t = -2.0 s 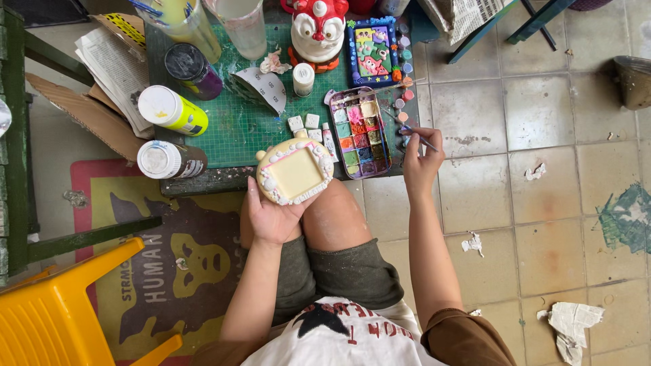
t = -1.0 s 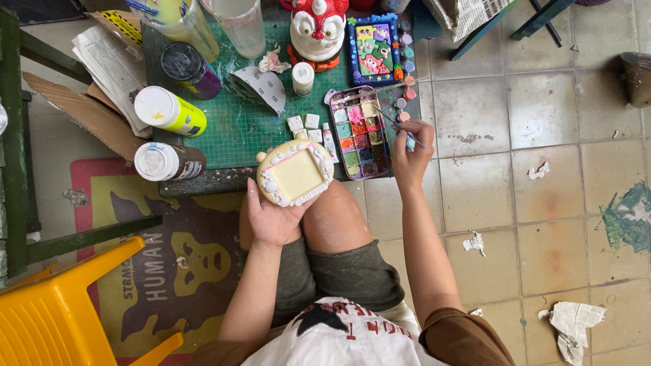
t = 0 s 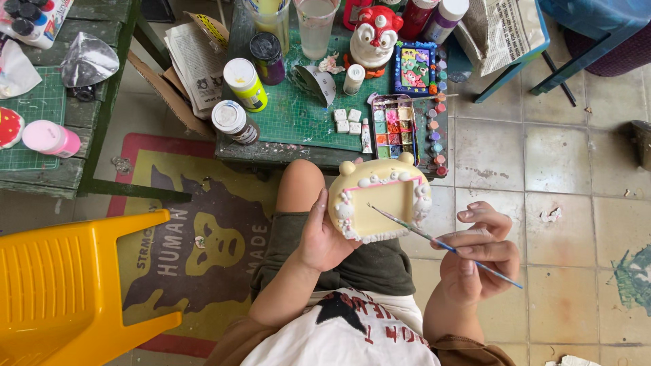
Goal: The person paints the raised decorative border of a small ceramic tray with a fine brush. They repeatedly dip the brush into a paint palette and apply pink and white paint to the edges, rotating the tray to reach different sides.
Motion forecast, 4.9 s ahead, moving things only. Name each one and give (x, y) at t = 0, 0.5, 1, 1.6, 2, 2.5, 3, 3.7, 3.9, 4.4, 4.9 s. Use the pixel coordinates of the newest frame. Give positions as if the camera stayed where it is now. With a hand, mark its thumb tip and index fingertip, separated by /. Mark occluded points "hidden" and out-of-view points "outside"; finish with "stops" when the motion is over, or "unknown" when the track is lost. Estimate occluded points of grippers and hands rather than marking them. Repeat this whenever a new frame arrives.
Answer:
cream ceramic tray with raised border: (379, 200) (377, 212) stops
fine blue-handled paintbrush: (446, 246) (427, 253) (427, 253) (423, 254) (427, 255) (425, 252) (428, 253) (427, 250) (426, 250) (434, 250) (433, 253)
left hand: (323, 186)/(363, 162) (319, 194)/(363, 170) (322, 197)/(364, 172) (319, 198)/(357, 174) (319, 202)/(355, 182) (320, 202)/(360, 190) (320, 201)/(360, 190) (322, 197)/(359, 175) (321, 200)/(359, 179) (322, 200)/(363, 191) (323, 200)/(364, 190)
right hand: (466, 259)/(468, 250) (443, 262)/(448, 256) (442, 261)/(447, 255) (438, 261)/(443, 255) (442, 265)/(445, 256) (440, 261)/(447, 253) (443, 263)/(447, 255) (439, 256)/(445, 250) (441, 259)/(446, 252) (449, 257)/(454, 253) (447, 261)/(453, 255)

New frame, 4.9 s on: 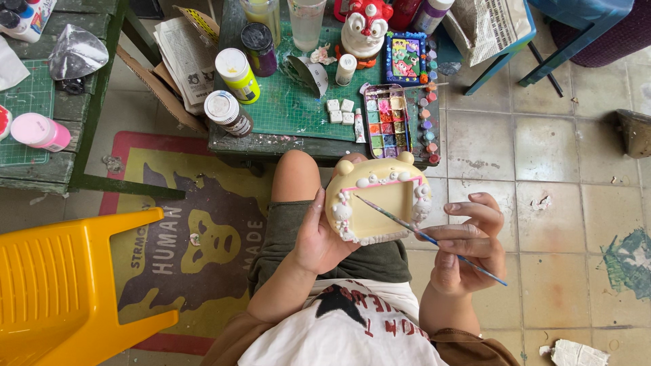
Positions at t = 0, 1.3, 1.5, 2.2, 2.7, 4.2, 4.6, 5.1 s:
cream ceramic tray with raised border: (377, 201) (379, 201) (379, 201) (379, 202) (380, 201) (359, 166) (360, 162) (334, 151)
fine blue-handled paintbrush: (431, 240) (435, 240) (436, 240) (439, 237) (447, 237) (434, 161) (422, 145) (498, 204)
left hand: (320, 193)/(361, 182) (321, 192)/(361, 180) (322, 190)/(363, 180) (322, 192)/(363, 183) (323, 189)/(360, 169) (302, 178)/(327, 157) (315, 176)/(324, 150) (316, 181)/(296, 142)
right hand: (446, 247)/(452, 241) (448, 244)/(453, 239) (449, 245)/(454, 241) (454, 241)/(456, 235) (462, 239)/(465, 234) (414, 164)/(422, 167) (444, 150)/(433, 164) (508, 234)/(511, 209)

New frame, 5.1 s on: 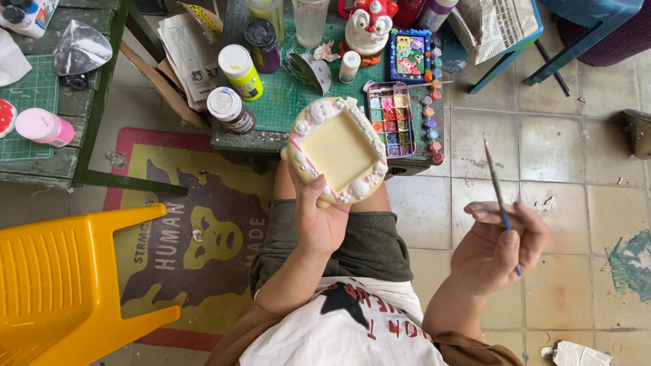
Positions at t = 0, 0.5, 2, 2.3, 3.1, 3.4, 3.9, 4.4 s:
cream ceramic tray with raised border: (337, 151) (319, 153) (309, 163) (307, 162) (306, 163) (304, 164) (302, 165) (297, 169)
fine blue-handled paintbrush: (501, 206) (421, 263) (404, 261) stops
left hand: (318, 181)/(299, 142) (315, 195)/(281, 153) (311, 206)/(270, 163) (310, 206)/(269, 164) (309, 206)/(266, 167) (309, 208)/(267, 169) (307, 208)/(265, 170) (307, 212)/(270, 175)
right hand: (512, 237)/(515, 212) (432, 274)/(439, 268) (409, 263)/(413, 266) (408, 261)/(411, 265) (406, 261)/(410, 265) (407, 263)/(411, 266) stops

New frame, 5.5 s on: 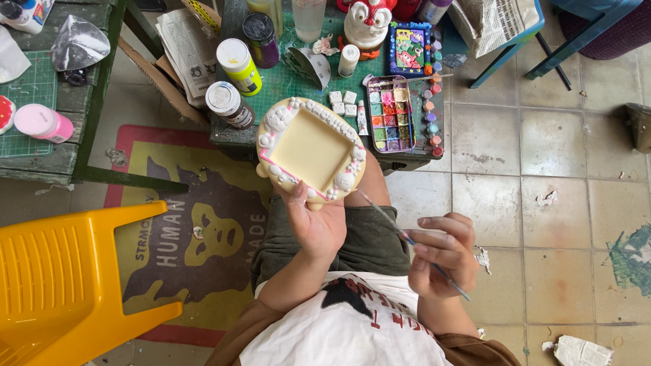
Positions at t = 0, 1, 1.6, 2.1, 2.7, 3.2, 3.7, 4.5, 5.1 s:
cream ceramic tray with raised border: (310, 150) (303, 141) (308, 151) (312, 151) (329, 141) (332, 163) stops
fine blue-handled paintbrush: (413, 244) (466, 136) (426, 122) (426, 117) (457, 235) (445, 268) stops
left hand: (300, 187)/(277, 151) (290, 158)/(278, 132) (296, 165)/(285, 142) (302, 165)/(289, 143) (307, 167)/(300, 129) (316, 205)/(282, 152) (318, 208)/(284, 155) stops
right hand: (419, 246)/(424, 249) (475, 137)/(472, 134) (422, 122)/(425, 120) (423, 118)/(425, 116) (469, 243)/(475, 239) (459, 285)/(464, 275) (454, 284)/(458, 277) (452, 286)/(456, 278) (457, 273)/(459, 268)

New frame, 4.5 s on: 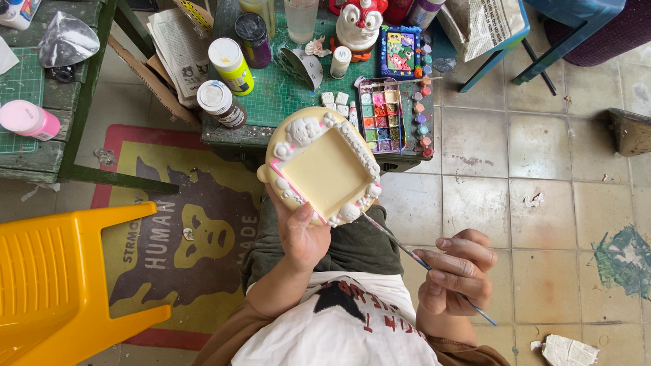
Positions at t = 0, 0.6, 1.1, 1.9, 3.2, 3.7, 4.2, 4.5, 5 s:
cream ceramic tray with raised border: (322, 167) (321, 167) (322, 166) (320, 167) (322, 156) (322, 155) (323, 154) (328, 153) (313, 145)
fine blue-handled paintbrush: (428, 267) (430, 263) (433, 262) (443, 257) (430, 264) (424, 257) (427, 251) (475, 219) (456, 137)
left hand: (308, 211)/(277, 159) (306, 209)/(274, 157) (307, 208)/(275, 156) (309, 209)/(276, 157) (300, 187)/(285, 145) (300, 183)/(287, 144) (300, 180)/(297, 150) (298, 163)/(316, 146) (288, 153)/(297, 132)
right hand: (437, 281)/(442, 274) (441, 269)/(444, 264) (444, 272)/(449, 266) (454, 264)/(457, 258) (436, 270)/(443, 266) (424, 258)/(432, 258) (428, 252)/(435, 251) (484, 224)/(487, 218) (465, 143)/(463, 139)

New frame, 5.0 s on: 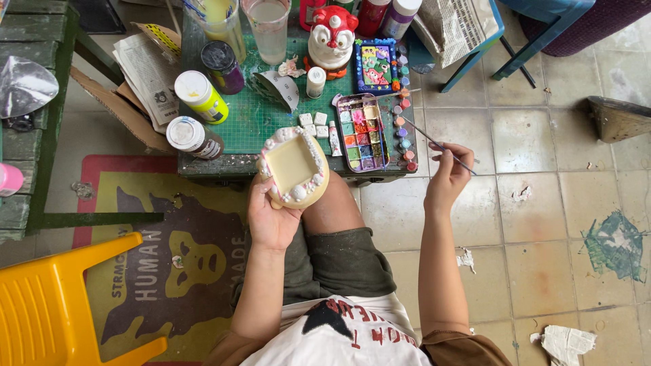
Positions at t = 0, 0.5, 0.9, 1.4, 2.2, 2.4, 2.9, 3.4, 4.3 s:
cream ceramic tray with raised border: (293, 167) (284, 165) (282, 166) (285, 165) (278, 169) (283, 178) (286, 188) stops
fine blue-handled paintbrush: (437, 144) (395, 129) (393, 127) (393, 127) (436, 232) (424, 267) (424, 266) (427, 274) (419, 281)
left hand: (268, 178)/(276, 154) (267, 181)/(259, 152) (266, 183)/(254, 154) (269, 182)/(257, 154) (254, 204)/(246, 158) (258, 214)/(248, 163) (264, 231)/(244, 171) (270, 240)/(242, 179) (272, 239)/(244, 180)
right hand: (447, 150)/(444, 146) (394, 132)/(394, 127) (390, 128)/(390, 124) (391, 127)/(390, 124) (455, 238)/(453, 237) (439, 277)/(443, 268) (439, 278)/(442, 266) (436, 287)/(441, 272) (428, 291)/(432, 279)

